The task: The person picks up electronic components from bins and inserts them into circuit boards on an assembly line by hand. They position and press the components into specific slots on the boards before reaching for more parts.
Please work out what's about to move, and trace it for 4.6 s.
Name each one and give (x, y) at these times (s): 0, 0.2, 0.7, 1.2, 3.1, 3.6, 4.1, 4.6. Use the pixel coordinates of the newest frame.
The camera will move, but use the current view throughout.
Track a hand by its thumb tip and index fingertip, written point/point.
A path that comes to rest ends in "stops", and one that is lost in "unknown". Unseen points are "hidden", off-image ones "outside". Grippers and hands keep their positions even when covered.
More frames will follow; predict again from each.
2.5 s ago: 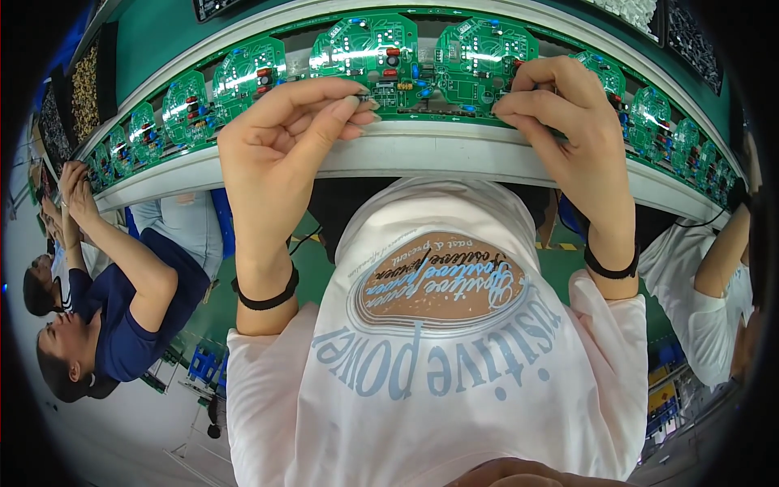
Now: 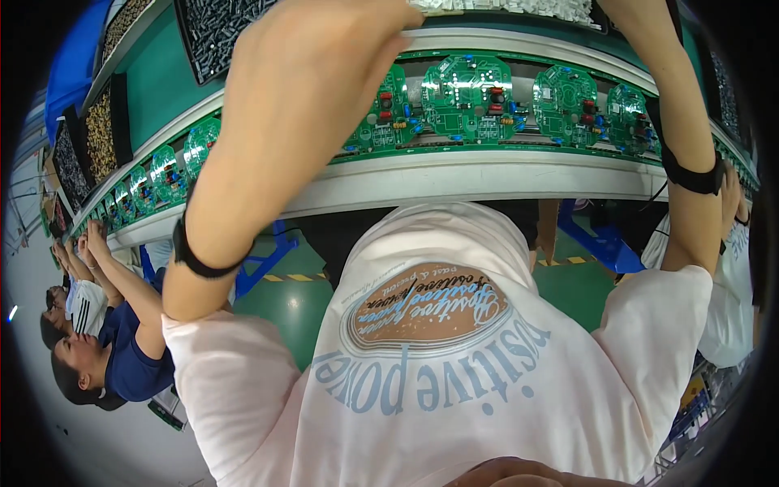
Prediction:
small white connector: hidden hidden (575, 36) (470, 92) (560, 101) (560, 101) (560, 101) hidden
small black capacitor: hidden hidden hidden hidden hidden hidden (600, 107) (522, 105)
left hand: (397, 37)/(405, 17) outside outside outside (350, 116)/(352, 100) outside unknown

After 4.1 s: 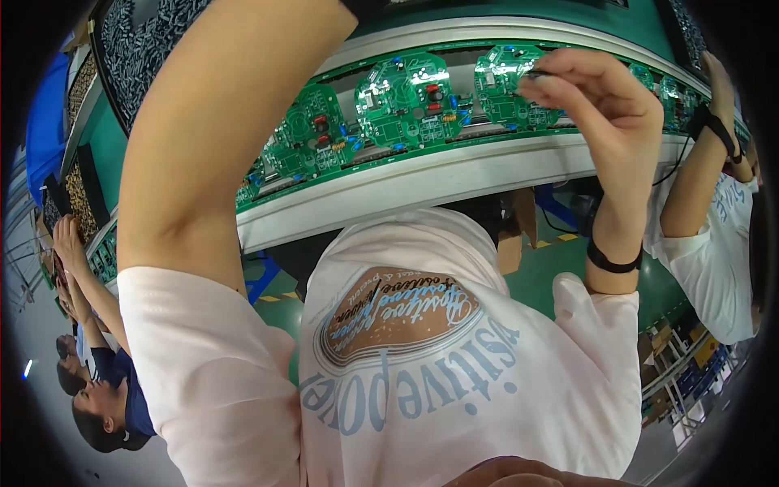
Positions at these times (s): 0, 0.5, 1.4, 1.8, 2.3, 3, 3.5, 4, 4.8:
small black capacitor: (533, 74) (444, 93) (459, 92) (460, 93) (476, 86) (483, 80) (483, 78) (486, 78) (492, 78)
small black capacitor: hidden hidden hidden (354, 76) (348, 94) (358, 81) hidden hidden hidden
right hand: (547, 84)/(536, 64) (466, 86)/(459, 74) (472, 97)/(478, 88) (474, 96)/(479, 87) (494, 90)/(492, 82) (496, 82)/(491, 67) (500, 91)/(496, 83) (504, 93)/(501, 83) (515, 83)/(510, 70)

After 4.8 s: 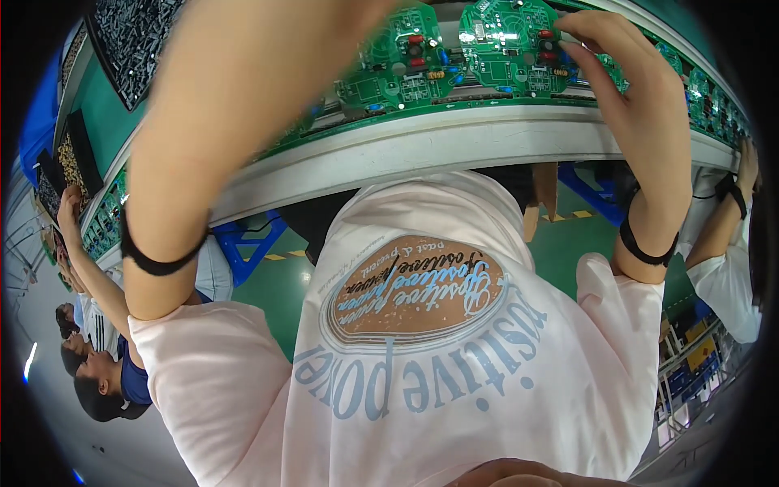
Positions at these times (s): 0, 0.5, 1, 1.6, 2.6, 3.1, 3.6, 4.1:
small black capacitor: hidden hidden hidden hidden (227, 38) (247, 78) (246, 80) (246, 69)
small black capacitor: hidden hidden hidden hidden outside (411, 7) (407, 8) outside
right hand: (582, 54)/(578, 39) outside outside outside (416, 3)/outside (423, 16)/outside (423, 15)/outside (429, 7)/outside

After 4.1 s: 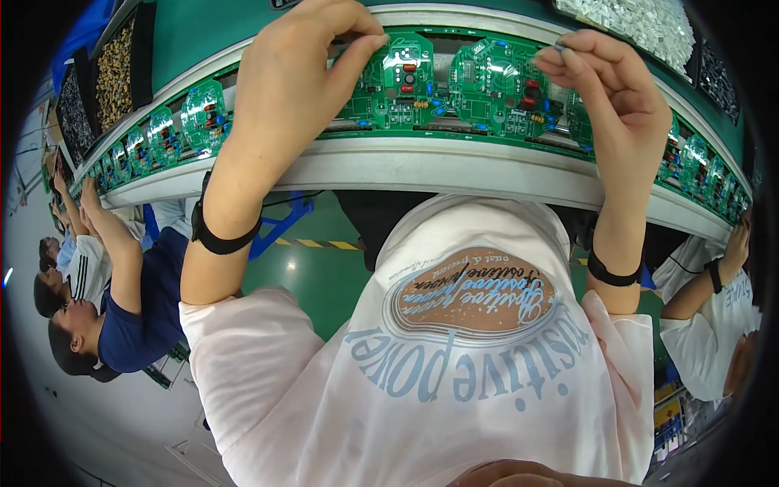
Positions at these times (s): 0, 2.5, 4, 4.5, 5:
left hand: (372, 39)/(370, 29) (387, 3)/outside (399, 125)/(406, 110) (409, 115)/(416, 104) (415, 116)/(428, 107)

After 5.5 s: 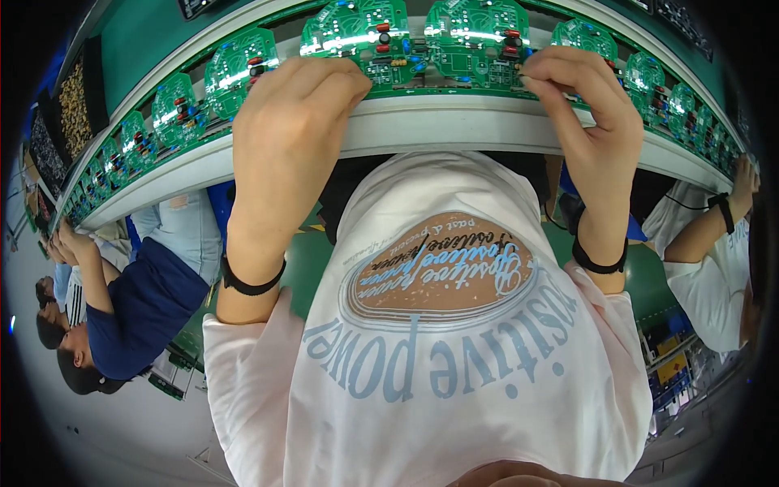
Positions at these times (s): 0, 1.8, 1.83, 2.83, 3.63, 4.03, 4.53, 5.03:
small white connector: hidden hidden hidden hidden (337, 44) (347, 43) (354, 40) (363, 32)
small white connector: hidden hidden hidden hidden (564, 47) (544, 48) (522, 42) (495, 37)
left hand: (351, 96)/(357, 85) outside outside outside (322, 53)/(326, 34) (338, 50)/(337, 37) (346, 48)/(342, 39) (341, 60)/(353, 46)
right hand: (534, 80)/(530, 68) (549, 75)/(538, 56) (561, 67)/(547, 45) unknown

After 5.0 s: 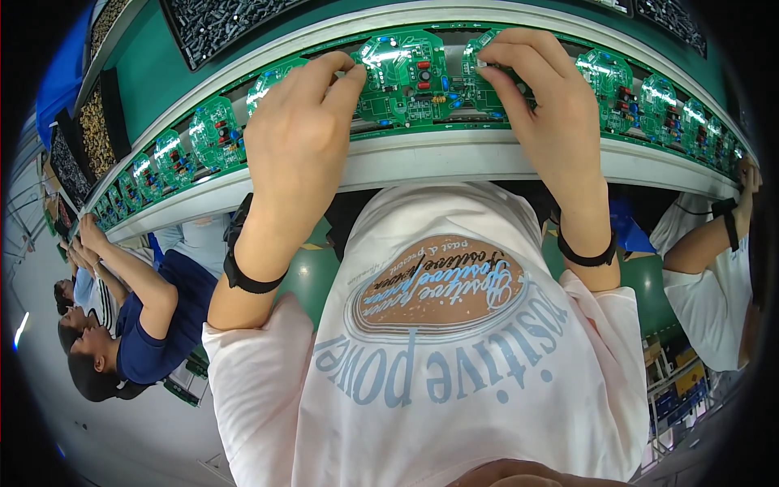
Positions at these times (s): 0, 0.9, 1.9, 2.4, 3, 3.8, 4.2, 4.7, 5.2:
small white connector: (482, 62) (581, 76) (581, 76) (581, 76) hidden hidden hidden hidden hidden
small black capacitor: hidden hidden hidden (589, 84) (537, 74) (544, 77) (542, 77) (549, 73) (550, 72)
small black capacitor: hidden hidden hidden hidden hidden hidden (424, 56) (441, 40) hidden
right hand: (487, 72)/(486, 56) (486, 91)/(482, 69) unknown

